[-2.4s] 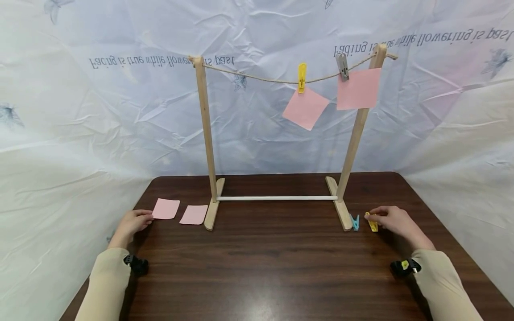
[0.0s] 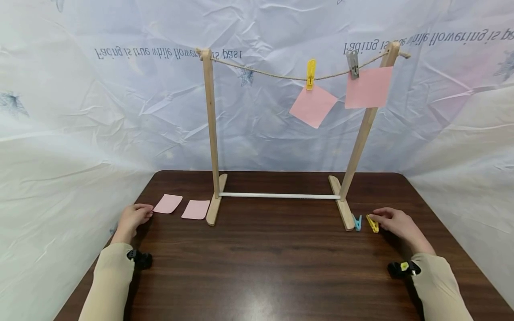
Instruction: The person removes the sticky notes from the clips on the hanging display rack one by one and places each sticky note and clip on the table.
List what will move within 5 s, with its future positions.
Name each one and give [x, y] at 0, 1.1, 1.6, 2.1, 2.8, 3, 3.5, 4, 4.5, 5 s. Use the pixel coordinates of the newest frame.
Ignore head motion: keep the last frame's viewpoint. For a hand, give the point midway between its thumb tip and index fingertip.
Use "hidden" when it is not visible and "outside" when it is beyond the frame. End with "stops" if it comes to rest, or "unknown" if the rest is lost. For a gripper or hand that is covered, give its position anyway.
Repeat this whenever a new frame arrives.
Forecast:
left hand: [148, 209] [186, 178] [217, 166] [244, 145] [287, 138] [298, 138] [303, 128] [304, 114] [303, 116] [301, 118]
right hand: [379, 215] [383, 188] [376, 171] [365, 151] [356, 115] [354, 100] [350, 63] [338, 48] [319, 55] [309, 65]

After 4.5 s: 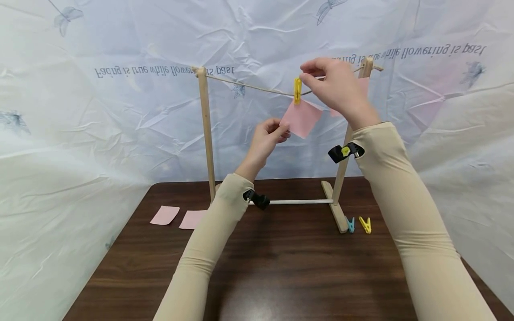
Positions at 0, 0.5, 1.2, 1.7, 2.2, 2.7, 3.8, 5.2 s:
pink sticky note: [301, 118] [301, 120] [302, 121] [302, 122] [300, 122] [300, 120] [296, 120] [220, 125]
yellow clothespin: [298, 91] [297, 92] [299, 93] [298, 94] [297, 93] [299, 81] [309, 73] [373, 97]
left hand: [292, 124] [291, 125] [292, 126] [291, 128] [289, 127] [289, 125] [285, 126] [208, 126]
right hand: [303, 69] [295, 78] [299, 80] [297, 83] [297, 81] [302, 68] [313, 62] [376, 82]

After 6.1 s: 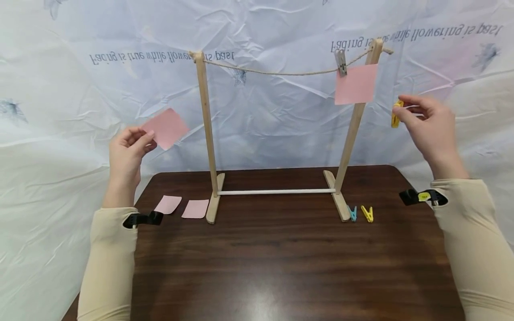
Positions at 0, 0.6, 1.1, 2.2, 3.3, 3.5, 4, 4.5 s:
pink sticky note: [165, 128] [177, 165] [182, 190] [188, 224] [192, 233] stops
yellow clothespin: [397, 114] [397, 138] [397, 160] [393, 193] [381, 213] stops
left hand: [150, 132] [163, 158] [169, 182] [179, 218] [182, 229] stops
right hand: [400, 100] [401, 127] [401, 150] [397, 183] [383, 206] stops

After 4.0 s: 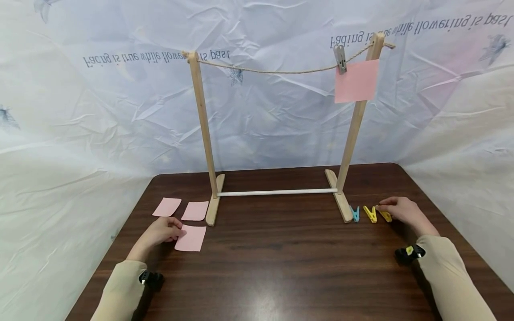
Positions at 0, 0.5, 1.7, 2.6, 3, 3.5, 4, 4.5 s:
pink sticky note: [190, 238] [188, 238] [187, 241] [187, 240] [179, 249] stops
left hand: [182, 234] [182, 233] [182, 234] [183, 232] [184, 225] [202, 209] [237, 192] [270, 161]
right hand: [386, 207] [386, 206] [385, 207] [386, 207] [388, 206] [392, 197] [396, 168] [407, 122]

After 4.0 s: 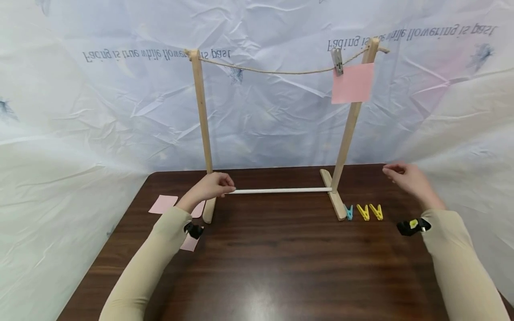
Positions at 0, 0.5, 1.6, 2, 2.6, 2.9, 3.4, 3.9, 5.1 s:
pink sticky note: [352, 84] [352, 84] [352, 84] [352, 84] [352, 84] [351, 88] [343, 92] [340, 92] [337, 92]
left hand: [235, 189] [268, 160] [316, 118] [331, 104] [341, 102] [339, 104] [326, 100] [321, 97] [321, 97]
right hand: [389, 168] [399, 124] [397, 20] [377, 14] [362, 22] [354, 31] [347, 43] [346, 44] [352, 46]

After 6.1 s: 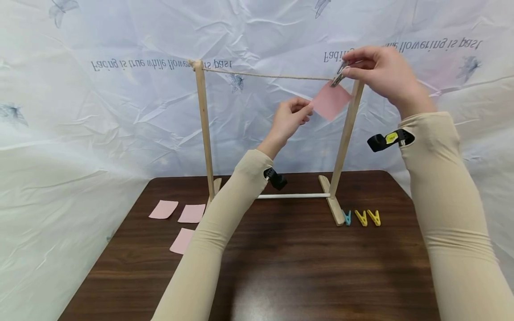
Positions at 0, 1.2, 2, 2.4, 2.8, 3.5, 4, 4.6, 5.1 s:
pink sticky note: [331, 101] [328, 106] [325, 108] [319, 108] [303, 110] [271, 114] [250, 126] [198, 144] [159, 157]
gray clothespin: [340, 74] [348, 61] [351, 59] [362, 59] [375, 61] [395, 76] [401, 88] [409, 113] [417, 133]
left hand: [317, 104] [312, 109] [309, 112] [304, 112] [289, 113] [259, 118] [235, 120] [184, 131] [144, 147]
right hand: [345, 63] [361, 46] [365, 44] [376, 45] [387, 48] [406, 61] [412, 74] [418, 99] [425, 121]

